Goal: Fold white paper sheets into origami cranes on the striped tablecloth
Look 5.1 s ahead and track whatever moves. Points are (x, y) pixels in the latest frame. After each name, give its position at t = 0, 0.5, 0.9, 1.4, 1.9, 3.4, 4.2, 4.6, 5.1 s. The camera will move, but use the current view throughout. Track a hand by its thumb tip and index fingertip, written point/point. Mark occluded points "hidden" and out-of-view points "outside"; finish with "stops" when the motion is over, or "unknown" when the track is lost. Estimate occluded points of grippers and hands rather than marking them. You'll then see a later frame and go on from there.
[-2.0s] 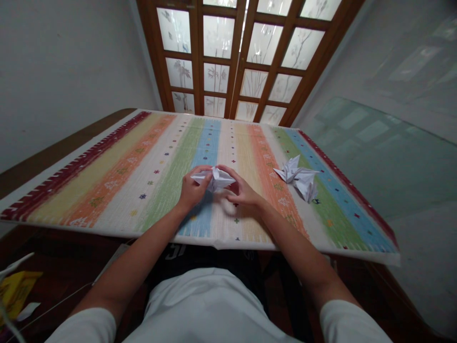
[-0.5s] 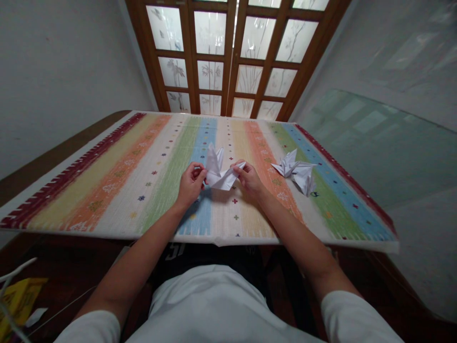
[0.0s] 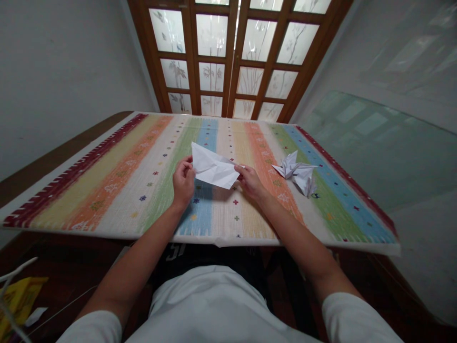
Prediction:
white origami paper sheet: (214, 169) (219, 175) (217, 179) (216, 189) (203, 182) (154, 170) stops
white origami paper: (284, 171) (284, 171) (284, 171) (284, 171) (284, 171) (237, 176) (231, 170) (228, 172) (229, 173)
left hand: (194, 167)/(190, 172) (206, 172)/(194, 168) (199, 171)/(193, 166) (216, 191)/(215, 179) (208, 194)/(192, 176) (230, 181)/(227, 178) (231, 179)/(226, 174) (227, 182)/(226, 177) (227, 182)/(227, 177)
right hand: (233, 166)/(234, 171) (238, 168)/(230, 164) (231, 173)/(239, 158) (212, 192)/(210, 178) (255, 165)/(260, 153) (240, 165)/(245, 164) (229, 178)/(229, 171) (228, 183)/(227, 174) (229, 174)/(231, 175)

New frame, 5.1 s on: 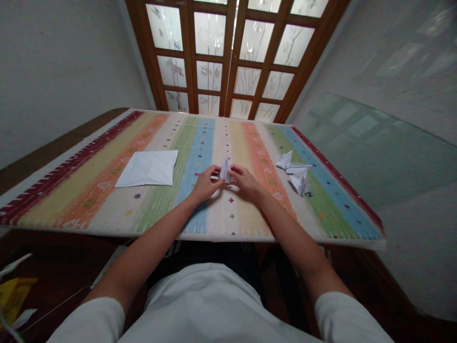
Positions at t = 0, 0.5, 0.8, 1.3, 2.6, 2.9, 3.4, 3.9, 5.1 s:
white origami paper: (225, 171) (226, 170) (225, 171) (215, 173) (220, 179) (211, 173) (221, 171) (225, 173) (224, 177)
left hand: (223, 180)/(223, 175) (226, 179)/(222, 167) (224, 176)/(222, 175) (208, 164)/(207, 166) (220, 163)/(218, 170) (203, 157)/(203, 161) (216, 164)/(213, 162) (225, 177)/(221, 175) (223, 177)/(219, 169)
right hand: (225, 173)/(227, 173) (226, 173)/(226, 160) (226, 174)/(226, 161) (221, 192)/(219, 188) (232, 167)/(233, 172) (220, 184)/(217, 180) (217, 185)/(216, 169) (224, 171)/(225, 168) (225, 178)/(223, 177)

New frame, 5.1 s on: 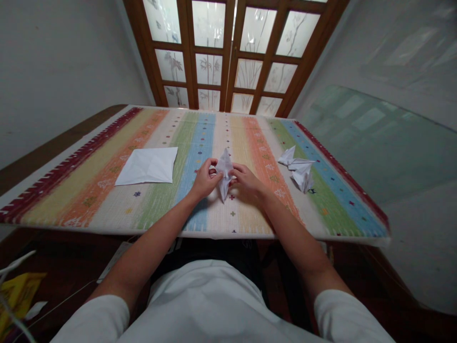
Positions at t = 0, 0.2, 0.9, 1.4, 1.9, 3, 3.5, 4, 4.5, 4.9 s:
white origami paper: (225, 173) (226, 173) (229, 172) (228, 169) (224, 166) (212, 165) (211, 164) (208, 160) stops
left hand: (223, 174)/(219, 166) (223, 176)/(220, 167) (220, 170)/(219, 166) (223, 181)/(222, 162) (220, 171)/(216, 167) (216, 163)/(212, 163) (214, 165)/(210, 160) (216, 164)/(209, 160) (214, 163)/(207, 157) (215, 163)/(209, 160)
right hand: (225, 175)/(224, 174) (228, 173)/(226, 174) (232, 168)/(235, 166) (229, 176)/(228, 166) (222, 176)/(225, 169) (220, 174)/(224, 174) (226, 175)/(227, 172) (227, 174)/(231, 170) (230, 167)/(234, 161) (230, 163)/(234, 162)

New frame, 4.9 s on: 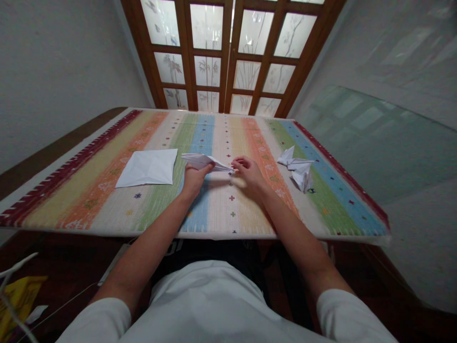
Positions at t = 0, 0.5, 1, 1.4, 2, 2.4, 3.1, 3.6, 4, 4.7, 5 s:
white origami paper: (208, 162) (225, 169) (227, 167) (225, 168) (229, 172) (229, 180) (231, 180) (229, 172) (229, 173) (221, 181) (219, 178)
left hand: (215, 164)/(208, 161) (229, 179)/(223, 167) (224, 173)/(214, 166) (223, 172)/(216, 161) (218, 161)/(222, 163) (227, 174)/(224, 162) (231, 183)/(228, 168) (221, 169)/(221, 164) (225, 177)/(222, 165) (222, 165)/(219, 168) (219, 163)/(217, 172)
right hand: (229, 164)/(233, 163) (230, 166)/(227, 168) (231, 165)/(232, 158) (228, 172)/(229, 156) (229, 172)/(232, 172) (227, 177)/(226, 165) (227, 173)/(229, 170) (228, 176)/(229, 164) (236, 160)/(233, 162) (229, 171)/(228, 170) (227, 174)/(228, 172)

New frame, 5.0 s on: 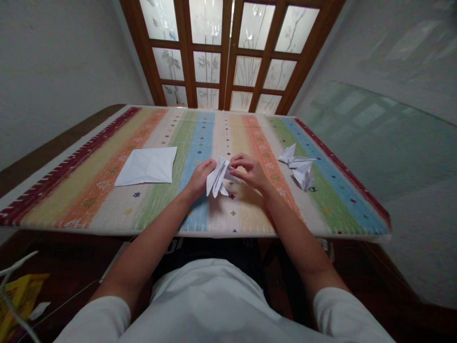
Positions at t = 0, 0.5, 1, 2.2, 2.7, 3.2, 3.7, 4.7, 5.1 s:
white origami paper: (219, 176) (230, 169) (226, 179) (221, 166) (218, 164) (224, 175) (225, 172) (221, 179) (223, 178)
left hand: (219, 161)/(217, 170) (222, 164)/(220, 167) (223, 167)/(219, 170) (219, 166)/(209, 160) (210, 169)/(209, 157) (214, 173)/(219, 158) (207, 165)/(203, 153) (219, 181)/(212, 166) (215, 179)/(212, 165)
right hand: (227, 172)/(228, 170) (228, 167)/(230, 169) (227, 171)/(231, 169) (225, 168)/(231, 168) (230, 164)/(230, 153) (232, 158)/(231, 169) (235, 176)/(241, 169) (221, 188)/(223, 169) (212, 178)/(212, 166)

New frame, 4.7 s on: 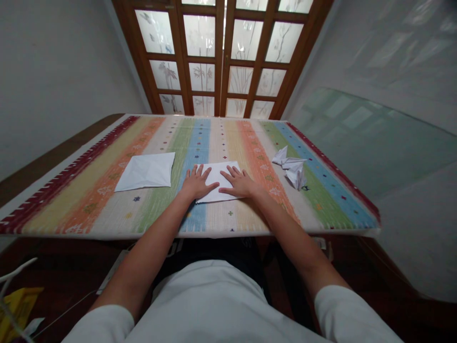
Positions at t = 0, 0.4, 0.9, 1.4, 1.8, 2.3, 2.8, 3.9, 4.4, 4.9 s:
white origami paper: (218, 181) (221, 180) (218, 182) (220, 183) (221, 184) (235, 228) hidden (156, 169) stops
white origami crane: (292, 164) (292, 164) (292, 164) (292, 164) (279, 156) (256, 140) (244, 147) (225, 163) stops
left hand: (217, 183)/(209, 169) (212, 182)/(209, 169) (213, 181)/(210, 169) (210, 196)/(207, 180) (214, 202)/(216, 196) (208, 230)/(215, 233) unknown
right hand: (218, 190)/(220, 172) (209, 181)/(210, 169) (224, 175)/(224, 163) (232, 166)/(235, 157) (278, 155)/(279, 148) (257, 143)/(261, 135) (244, 150)/(248, 151) (222, 172)/(223, 162) (224, 172)/(226, 158) (226, 171)/(227, 174)

